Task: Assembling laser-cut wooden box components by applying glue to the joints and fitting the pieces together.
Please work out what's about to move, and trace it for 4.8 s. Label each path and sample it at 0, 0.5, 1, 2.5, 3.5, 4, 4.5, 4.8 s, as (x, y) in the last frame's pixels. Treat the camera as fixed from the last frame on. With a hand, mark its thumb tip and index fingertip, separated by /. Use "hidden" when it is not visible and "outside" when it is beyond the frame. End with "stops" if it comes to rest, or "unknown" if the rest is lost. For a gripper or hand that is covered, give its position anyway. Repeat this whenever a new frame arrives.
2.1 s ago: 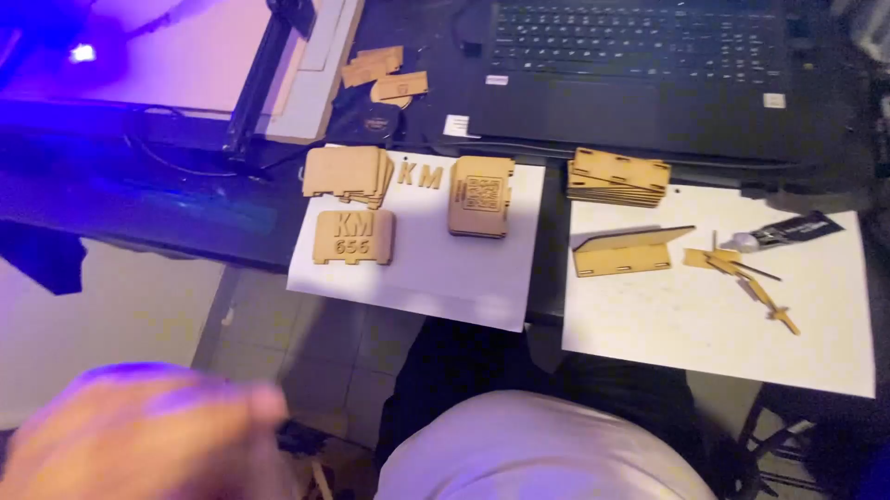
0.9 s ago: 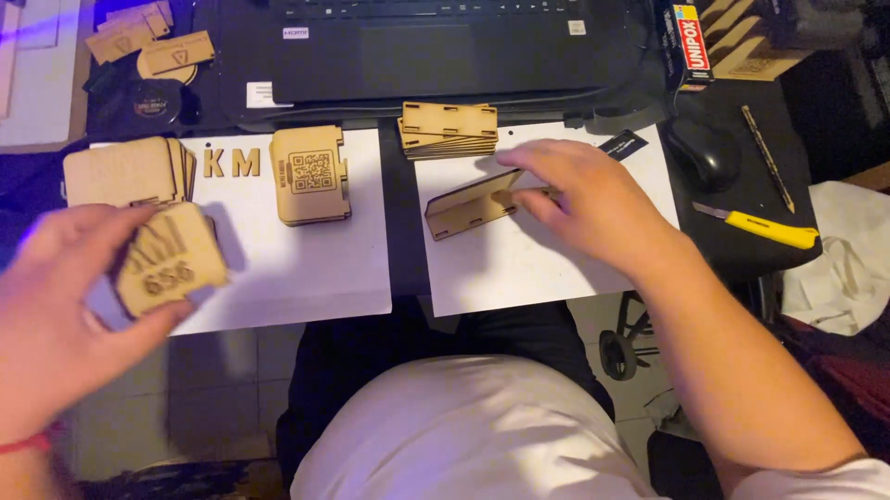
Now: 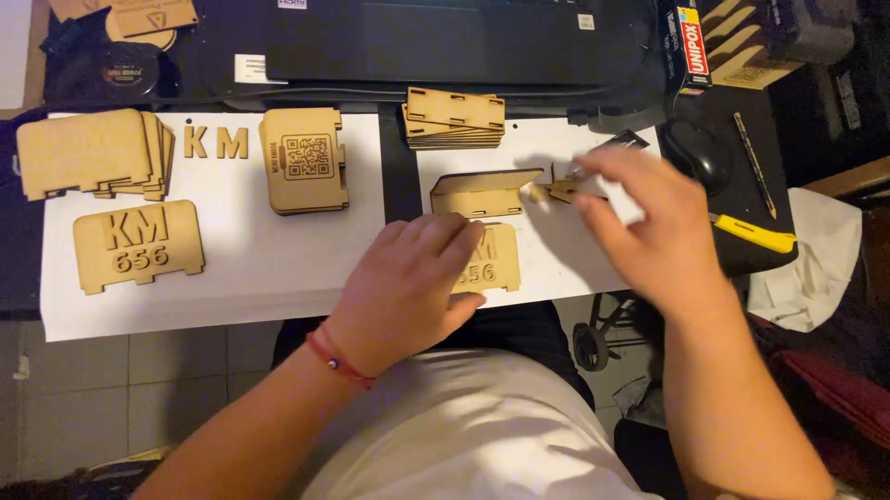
wooden panel with KM 656 lettering: (480, 257) (482, 252) (486, 255) (525, 282) (531, 301) (521, 293) (476, 285) (480, 264)
left hand: (474, 306)/(476, 231) (456, 274)/(429, 237) (446, 274)/(437, 244) (502, 306)/(487, 244) (494, 317)/(509, 267) (469, 314)/(492, 310) (443, 321)/(428, 252) (453, 276)/(440, 208)
right hand: (577, 202)/(573, 170) (538, 289)/(536, 263) (543, 288)/(538, 267) (549, 293)/(562, 234) (563, 311)/(574, 247) (560, 287)/(562, 276) (528, 331)/(526, 306) (519, 355)/(502, 329)

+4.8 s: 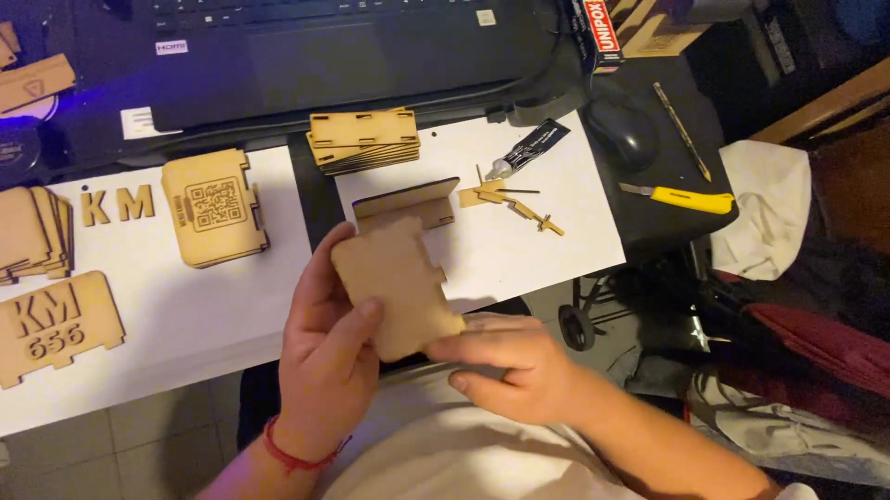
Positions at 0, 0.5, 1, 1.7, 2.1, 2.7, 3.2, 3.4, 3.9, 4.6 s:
wooden panel with KM 656 lettering: (398, 289) (348, 332) (454, 331) (466, 313) (476, 316) (484, 307) (492, 345) (500, 334) (477, 315) (472, 310)
thin wooden applicator stick: (519, 192) (519, 192) (508, 193) (514, 200) (509, 226) (500, 218) (516, 193) (535, 189) (521, 177) (520, 206)
notched wooden scrap strip: (531, 215) (531, 215) (520, 210) (521, 222) (514, 238) stops
left hand: (371, 307)/(351, 237) (315, 313)/(347, 270) (463, 284)/(452, 224) (469, 268)/(457, 213) (486, 269)/(458, 214) (492, 256)/(480, 211) (503, 289)/(500, 247) (510, 280)/(497, 229) (488, 263)/(462, 204) (482, 262)/(452, 199)
right hand: (454, 375)/(434, 350) (538, 177)/(525, 168) (516, 218)/(527, 203) (541, 225)/(537, 218) (529, 231)/(524, 226) (515, 216)/(519, 209) (536, 193)/(539, 186) (555, 188)/(550, 192) (537, 172)/(533, 177) (535, 192)/(530, 200)

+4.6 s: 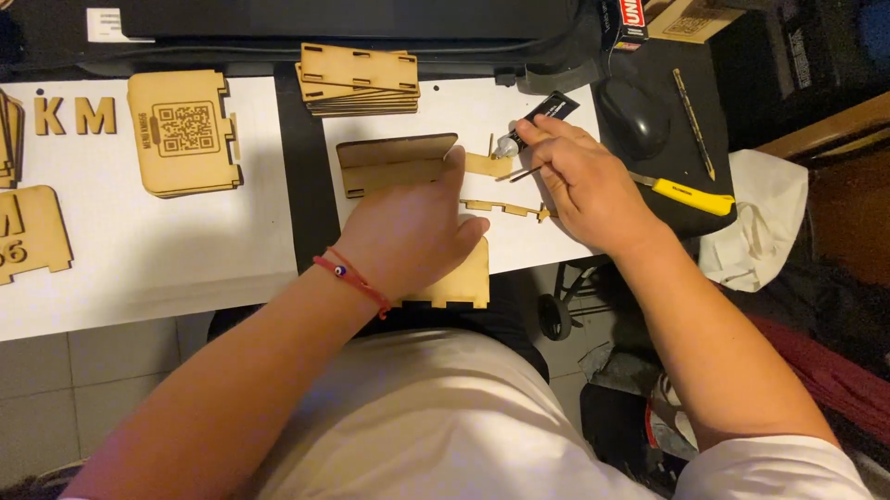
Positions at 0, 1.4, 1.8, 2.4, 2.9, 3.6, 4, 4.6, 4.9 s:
wooden panel with KM 656 lettering: (459, 278) (466, 276) (473, 268) (472, 262) (473, 269) (473, 264) stops
thin wooden applicator stick: (523, 175) (596, 151) (521, 185) (520, 176) (525, 184) (528, 183) (521, 180) (513, 186) (529, 187)
left hand: (477, 227)/(453, 158) (502, 221)/(484, 152) (499, 227)/(514, 149) (499, 219)/(510, 142) (501, 225)/(512, 153) (501, 221)/(517, 154) (498, 218)/(511, 155) (502, 222)/(515, 152) (500, 218)/(515, 145)
right hand: (541, 161)/(535, 170) (616, 169)/(609, 174) (550, 192)/(556, 202) (551, 192)/(549, 196) (553, 194)/(553, 198) (554, 187)/(553, 190) (543, 190)/(545, 192) (537, 192)/(540, 195) (555, 194)/(556, 197)

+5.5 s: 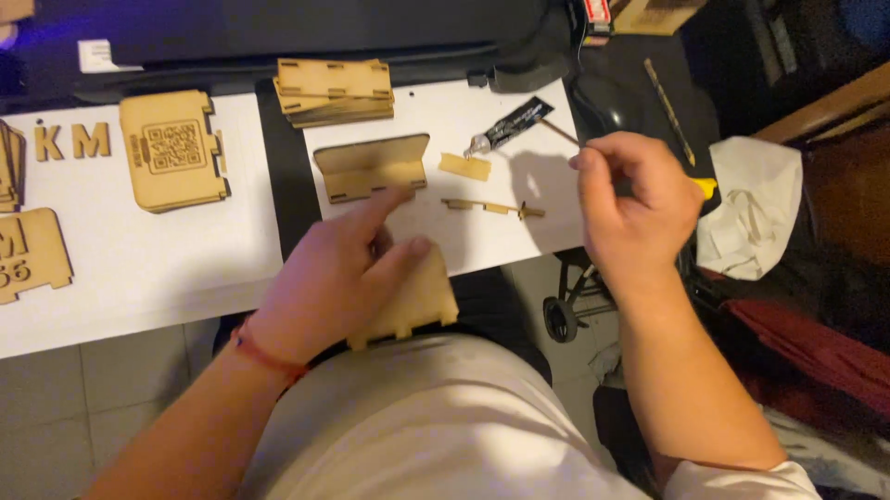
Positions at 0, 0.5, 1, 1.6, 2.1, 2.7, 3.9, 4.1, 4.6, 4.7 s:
wooden panel with KM 656 lettering: (410, 299) (407, 273) (416, 269) (414, 275) (418, 276) (420, 277) (430, 287) stops
thin wooden applicator stick: (560, 132) (524, 229) (517, 236) (513, 234) (514, 251) (514, 248) (525, 237) (523, 251) (528, 249) (531, 241)
left hand: (419, 243)/(415, 205) (376, 239)/(394, 231) (393, 249)/(392, 225) (389, 252)/(392, 226) (389, 255)/(392, 227) (392, 258)/(394, 225) (404, 261)/(407, 234) stops
right hand: (594, 149)/(589, 155) (556, 246)/(568, 237) (550, 250)/(545, 239) (548, 241)/(543, 234) (553, 247)/(542, 243) (550, 242)/(539, 242) (564, 240)/(553, 236) (564, 248)/(549, 251) (569, 248)/(558, 247) (570, 243)/(558, 239)

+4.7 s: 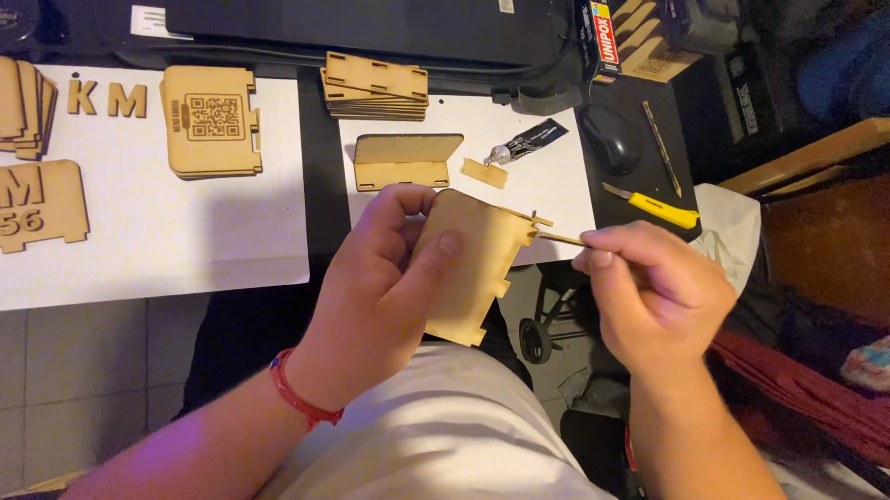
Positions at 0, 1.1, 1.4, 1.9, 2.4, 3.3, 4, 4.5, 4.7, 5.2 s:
wooden panel with KM 656 lettering: (474, 265) (479, 249) (479, 254) (474, 250) (470, 235) (479, 237) (481, 232) (469, 228) (409, 193) (355, 165)
thin wooden applicator stick: (560, 239) (533, 269) (534, 277) (541, 272) (506, 307) (507, 308) (509, 312) (520, 281) (553, 197) (503, 173)
left hand: (451, 239)/(449, 219) (457, 221)/(453, 203) (457, 220)/(454, 204) (456, 222)/(450, 204) (444, 207)/(449, 196) (456, 208)/(456, 198) (455, 203)/(456, 191) (445, 197)/(445, 174) (387, 163)/(384, 149) (327, 134)/(315, 119)
right hand: (597, 243)/(586, 239) (578, 274)/(569, 274) (571, 276)/(564, 279) (571, 279)/(562, 277) (540, 311)/(535, 312) (534, 314)/(537, 318) (526, 321)/(534, 325) (549, 290)/(544, 295) (571, 216)/(570, 204) (519, 187)/(513, 181)

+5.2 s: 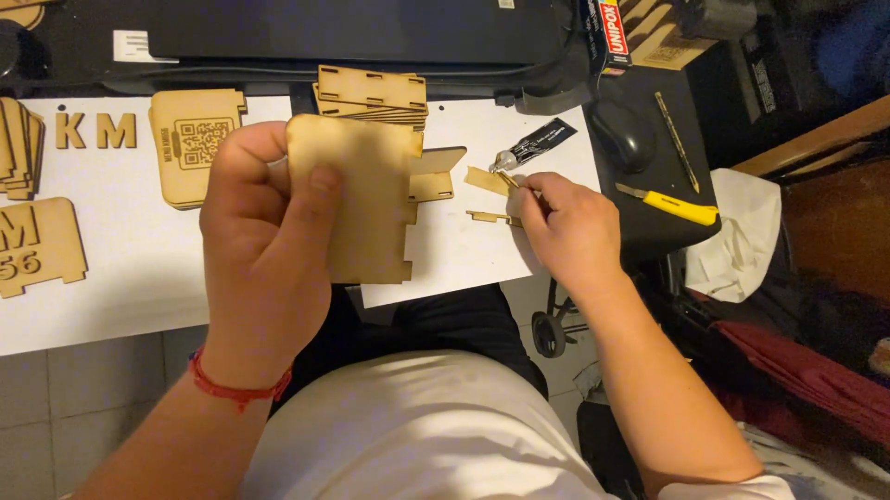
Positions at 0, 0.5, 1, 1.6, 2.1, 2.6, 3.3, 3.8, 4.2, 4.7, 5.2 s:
wooden panel with KM 656 lettering: (355, 199) (361, 204) (409, 238) (468, 218) (455, 241) (459, 236) (494, 230) (493, 230) (493, 233) (495, 233) (499, 238)
thin wooden applicator stick: (510, 182) (516, 185) (585, 156) (675, 212) (709, 198) (751, 181) (533, 304) (530, 312) (525, 318) (532, 317) (555, 289)
left hand: (323, 170)/(309, 153) (332, 176)/(321, 157) (394, 209)/(382, 187) (445, 192)/(446, 174) (436, 213)/(435, 193) (433, 211)/(437, 187) (463, 206)/(463, 181) (463, 210)/(464, 177) (463, 208)/(459, 185) (460, 208)/(459, 184) (466, 213)/(465, 189)
right hand: (528, 196)/(522, 189) (539, 201)/(532, 197) (607, 176)/(601, 177) (706, 228)/(706, 221) outside (816, 219)/(812, 182) (569, 315)/(561, 315) (560, 319)/(557, 332) (556, 327)/(555, 340) (567, 325)/(565, 338) (584, 296)/(581, 307)

